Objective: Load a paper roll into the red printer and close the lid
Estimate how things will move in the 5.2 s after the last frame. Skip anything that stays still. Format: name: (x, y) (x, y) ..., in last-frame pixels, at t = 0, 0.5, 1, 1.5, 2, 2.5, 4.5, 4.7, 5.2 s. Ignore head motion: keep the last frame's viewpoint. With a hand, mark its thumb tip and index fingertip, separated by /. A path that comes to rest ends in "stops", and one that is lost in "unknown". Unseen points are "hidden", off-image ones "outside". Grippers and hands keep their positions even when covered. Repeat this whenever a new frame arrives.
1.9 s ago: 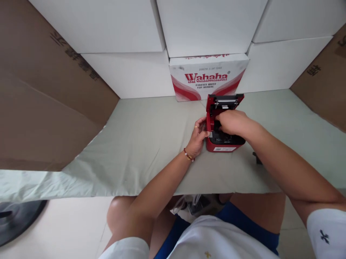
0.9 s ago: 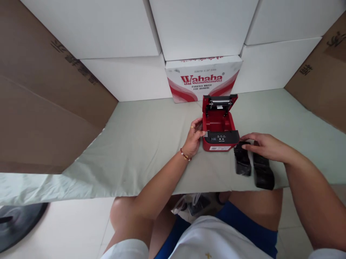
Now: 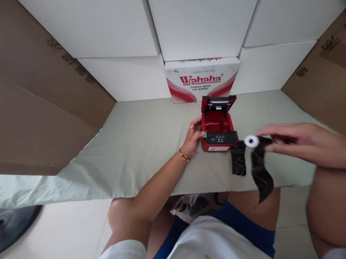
black paper roll with shorter tail: (238, 150) (238, 150) (238, 150) (238, 150) (238, 150) (238, 150) (238, 150) (238, 150) (255, 147)
black paper roll with longer tail: (224, 132) (215, 124) (216, 125) hidden hidden hidden (266, 138) (260, 149) (266, 144)
left hand: (205, 131)/(201, 120) (205, 131)/(202, 121) (218, 150)/(220, 143) (215, 151)/(222, 145) (199, 131)/(204, 123) (203, 131)/(195, 118) (204, 130)/(202, 118) stops

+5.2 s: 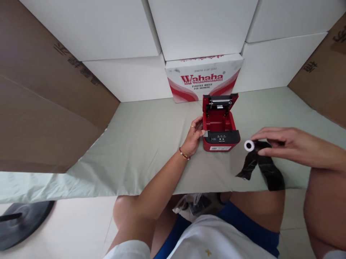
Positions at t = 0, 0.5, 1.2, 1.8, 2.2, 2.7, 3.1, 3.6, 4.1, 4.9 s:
black paper roll with shorter tail: (256, 147) (216, 125) (216, 125) hidden hidden hidden hidden hidden hidden (216, 128)
left hand: (205, 131)/(203, 119) (205, 131)/(200, 120) (216, 148)/(223, 141) (216, 149)/(224, 144) (217, 150)/(223, 145) (217, 145)/(212, 125) (212, 138)/(211, 122) (204, 131)/(200, 113) (207, 131)/(199, 111) (206, 133)/(202, 117)
right hand: (255, 152)/(244, 143) (218, 125)/(212, 120) (243, 90)/(237, 91) (238, 126)/(227, 125) (238, 128)/(227, 127) (238, 128)/(227, 128) (233, 138)/(224, 128) (232, 145)/(223, 142) (229, 146)/(224, 141) (221, 123)/(217, 124)

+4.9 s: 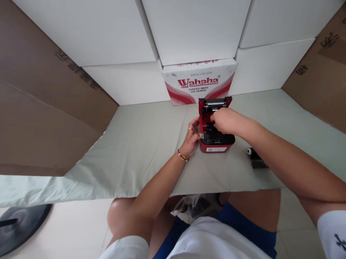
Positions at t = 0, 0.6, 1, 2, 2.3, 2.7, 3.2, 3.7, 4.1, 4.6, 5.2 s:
black paper roll with shorter tail: (212, 129) (215, 125) (241, 158) (235, 157) stops
black paper roll with longer tail: (254, 155) (254, 155) (254, 155) (252, 136) (213, 127) (211, 130) (212, 126) (212, 126) hidden hidden hidden
left hand: (203, 134)/(199, 119) (203, 134)/(199, 119) (202, 133)/(199, 120) (202, 133)/(199, 121) (201, 133)/(198, 120) (202, 138)/(200, 127) (214, 151)/(219, 146) (216, 151)/(224, 145) (216, 149)/(223, 146) (198, 137)/(203, 124) (201, 133)/(192, 115)
right hand: (217, 124)/(213, 125) (217, 126)/(216, 119) (238, 158)/(236, 155) (253, 140)/(253, 125) (217, 127)/(213, 125) (213, 121)/(209, 118) (219, 109)/(215, 115) (230, 104)/(224, 100) (233, 127)/(222, 124) (233, 129)/(222, 126) (231, 146)/(219, 139)

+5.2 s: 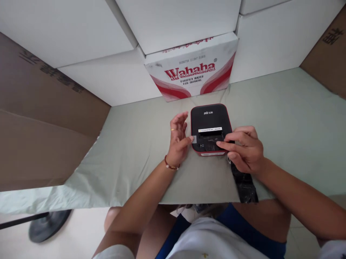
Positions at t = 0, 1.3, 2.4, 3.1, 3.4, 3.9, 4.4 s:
black paper roll with shorter tail: (241, 173) (241, 173) (241, 173) (236, 164) (241, 176) (208, 122) (205, 124)
black paper roll with longer tail: hidden (210, 126) (227, 116) (261, 146) stops
left hand: (194, 136)/(182, 115) (197, 138)/(192, 110) (196, 136)/(196, 112) (189, 129)/(193, 114) (184, 122)/(194, 116) (203, 158)/(204, 140) (212, 156)/(218, 146)
right hand: (229, 155)/(215, 144) (213, 121)/(211, 124) (224, 116)/(225, 114) (241, 156)/(235, 151) (242, 179)/(231, 168) (212, 122)/(207, 115) (207, 123)/(205, 122)

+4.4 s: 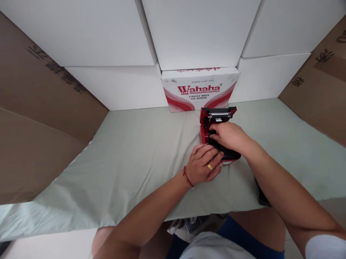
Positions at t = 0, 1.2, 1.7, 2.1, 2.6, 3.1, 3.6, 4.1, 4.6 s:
black paper roll with shorter tail: (214, 136) hidden hidden hidden (215, 139) (214, 137) (254, 172) (237, 176) (237, 176)
black paper roll with longer tail: (262, 194) (262, 194) (262, 194) (262, 194) (262, 194) (262, 194) (262, 194) (262, 162) (259, 151)
left hand: (220, 165)/(228, 156) (202, 150)/(207, 135) (203, 148)/(198, 131) (208, 151)/(199, 121) (206, 148)/(202, 123) (206, 148)/(202, 123) (205, 148)/(202, 123) (205, 148)/(202, 124) (205, 144)/(201, 124)
right hand: (213, 135)/(211, 134) (239, 139)/(227, 140) (238, 164)/(225, 156) (234, 160)/(225, 159) (228, 135)/(220, 136) (217, 137)/(216, 133) (248, 169)/(244, 165) (258, 162)/(251, 154) (255, 152)/(253, 138)

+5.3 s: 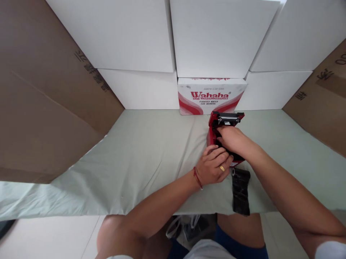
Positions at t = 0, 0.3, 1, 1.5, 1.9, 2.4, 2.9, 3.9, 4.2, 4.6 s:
black paper roll with shorter tail: (241, 176) (241, 176) (241, 176) (241, 176) (241, 176) (241, 176) (241, 176) (241, 176) (241, 176) (246, 151)
black paper roll with longer tail: (219, 135) (220, 139) hidden hidden hidden hidden (222, 141) (267, 162) (265, 172) (264, 171)
left hand: (227, 168)/(236, 160) (228, 166)/(238, 161) (225, 163)/(234, 152) (209, 143)/(215, 137) (212, 147)/(212, 137) (215, 149)/(206, 125) (214, 149)/(207, 126) (213, 147)/(210, 127) stops
right hand: (220, 138)/(218, 136) (253, 106)/(255, 100) (244, 144)/(234, 141) (243, 145)/(234, 142) (241, 159)/(232, 153) (237, 163)/(230, 158) (229, 139)/(225, 142) (265, 161)/(264, 160) (252, 168)/(247, 165) (246, 156)/(238, 146)

